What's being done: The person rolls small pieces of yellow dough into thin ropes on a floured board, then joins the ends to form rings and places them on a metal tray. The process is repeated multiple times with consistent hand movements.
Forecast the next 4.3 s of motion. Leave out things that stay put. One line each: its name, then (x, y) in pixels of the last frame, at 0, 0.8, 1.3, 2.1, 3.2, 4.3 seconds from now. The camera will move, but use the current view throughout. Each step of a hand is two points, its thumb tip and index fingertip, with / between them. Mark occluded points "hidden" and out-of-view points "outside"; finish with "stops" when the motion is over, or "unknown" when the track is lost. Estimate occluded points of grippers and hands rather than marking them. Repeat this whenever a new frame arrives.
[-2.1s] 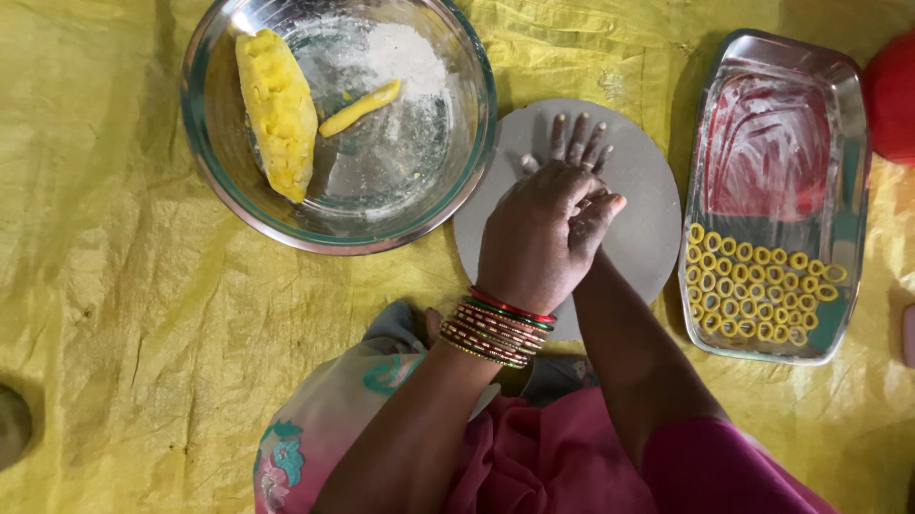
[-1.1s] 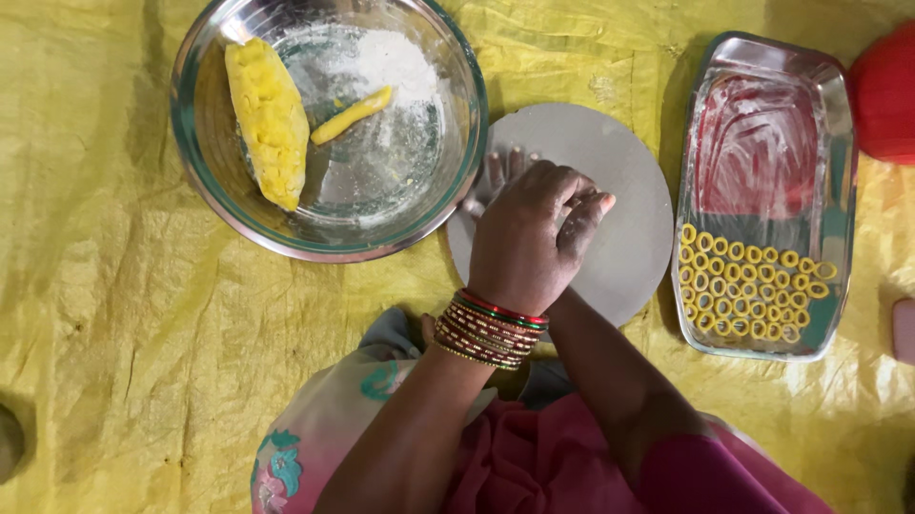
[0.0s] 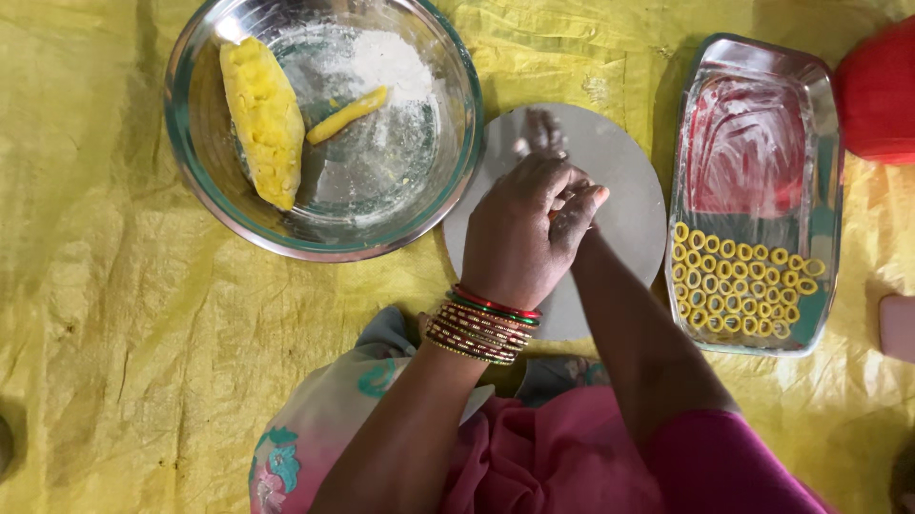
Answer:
small yellow dough piece: hidden hidden hidden hidden (559, 234) (579, 249)
left hand: (604, 192)/(582, 191) (603, 192)/(582, 187) (607, 192)/(585, 188) (601, 199)/(580, 194) (554, 192)/(554, 189) (568, 253)/(565, 243)
right hand: (514, 139)/(534, 110) (547, 174)/(524, 163) (575, 184)/(552, 172) (532, 154)/(549, 111) (552, 236)/(551, 216) (590, 251)/(583, 232)

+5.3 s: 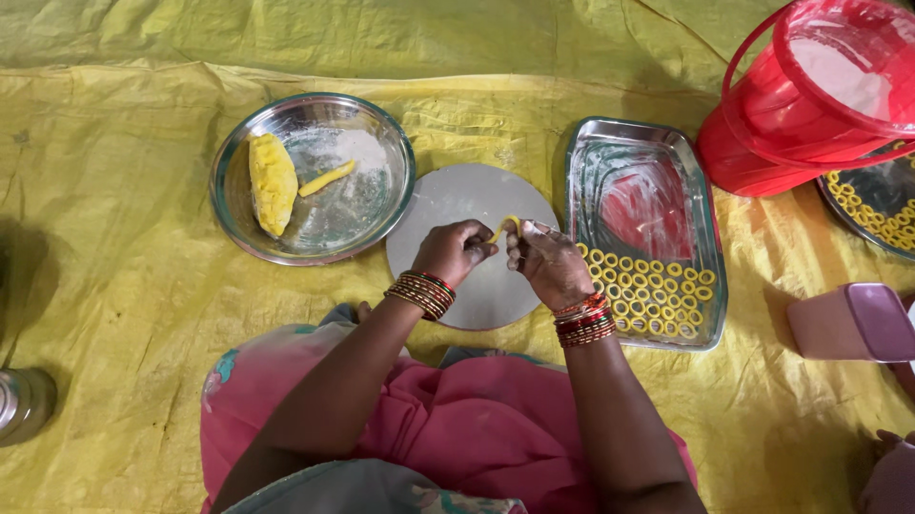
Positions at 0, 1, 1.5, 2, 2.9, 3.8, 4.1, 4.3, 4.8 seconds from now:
small yellow dough piece: (506, 223) (494, 233) (493, 239) (489, 236) (505, 240) stops
left hand: (496, 251)/(486, 240) (489, 246)/(484, 239) (484, 235)/(483, 239) (488, 238)/(474, 249) (497, 239)/(499, 228) (497, 233)/(496, 230) (495, 222)/(494, 236) (501, 235)/(494, 246) (497, 232)/(494, 243)
right hand: (527, 228)/(512, 229) (495, 247)/(498, 234) (489, 253)/(497, 238) (496, 247)/(496, 238) (520, 236)/(508, 242) (502, 245)/(510, 232) (509, 240)/(515, 230) stops

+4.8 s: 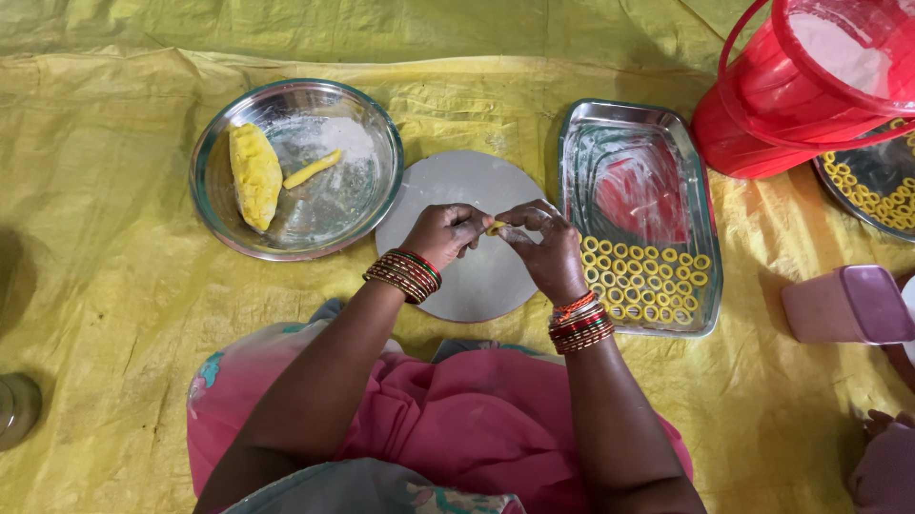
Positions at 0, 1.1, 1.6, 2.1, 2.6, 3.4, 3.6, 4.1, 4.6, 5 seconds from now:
small yellow dough piece: (495, 227) (496, 241) stops
left hand: (489, 221)/(487, 233) (494, 234)/(502, 218) (495, 233)/(501, 224) (499, 236)/(507, 223) (496, 233)/(498, 221) stops

